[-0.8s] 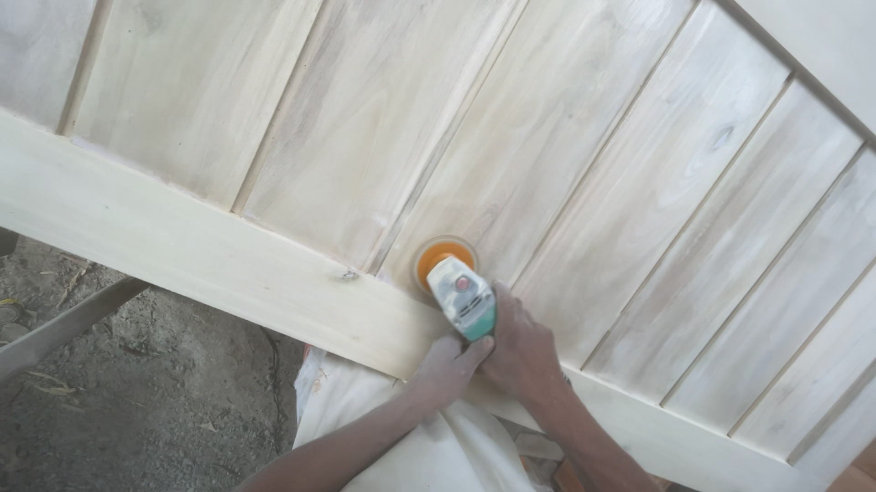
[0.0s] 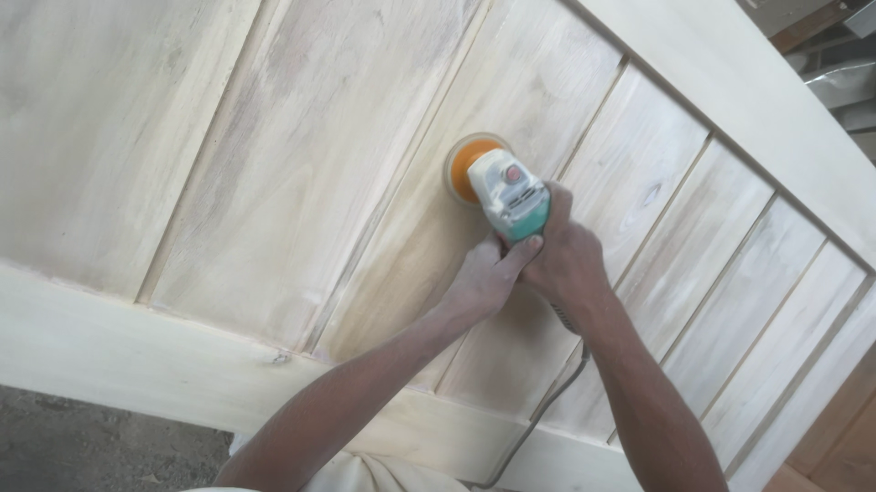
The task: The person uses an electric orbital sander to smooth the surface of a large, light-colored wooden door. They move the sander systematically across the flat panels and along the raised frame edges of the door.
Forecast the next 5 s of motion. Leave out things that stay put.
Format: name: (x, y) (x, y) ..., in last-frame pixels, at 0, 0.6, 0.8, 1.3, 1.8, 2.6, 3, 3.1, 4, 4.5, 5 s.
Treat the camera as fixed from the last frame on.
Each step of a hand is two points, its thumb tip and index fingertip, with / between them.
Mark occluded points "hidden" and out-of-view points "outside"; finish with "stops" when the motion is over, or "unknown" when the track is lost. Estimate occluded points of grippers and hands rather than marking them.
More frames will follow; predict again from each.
teal and white electric sander with orange disc: (509, 195) (574, 74) (535, 126) (415, 323) (390, 333) (534, 90) (577, 58) (590, 73) (385, 350) (297, 349) (198, 318)
left hand: (537, 238)/(521, 236) (601, 99)/(559, 124) (557, 166)/(528, 165) (439, 371)/(435, 341) (421, 378)/(425, 359) (554, 135)/(532, 151) (590, 101)/(561, 125) (604, 117)/(565, 138) (391, 412)/(399, 383) (298, 419)/(314, 377) (206, 384)/(235, 343)
right hand: (500, 243)/(550, 188) (548, 112)/(614, 68) (514, 170)/(568, 127) (423, 370)/(451, 307) (413, 387)/(429, 312) (514, 138)/(573, 98) (548, 108)/(615, 69) (566, 120)/(633, 86) (371, 392)/(421, 338) (299, 397)/(337, 337) (207, 373)/(236, 303)

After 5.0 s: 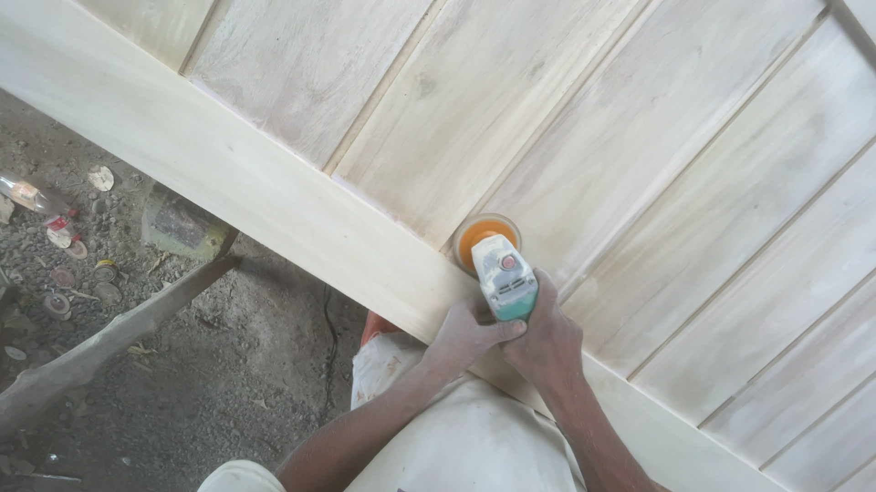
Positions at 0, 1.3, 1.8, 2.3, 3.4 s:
teal and white electric sander with orange disc: (502, 276) (528, 236) (602, 149) (713, 29) outside
left hand: (522, 328)/(517, 301) (552, 285)/(542, 267) (633, 193)/(614, 188) (744, 70)/(690, 103) (761, 24)/(698, 65)
right hand: (504, 321)/(538, 270) (534, 282)/(573, 227) (595, 190)/(647, 142) (685, 80)/(763, 27) (697, 42)/outside

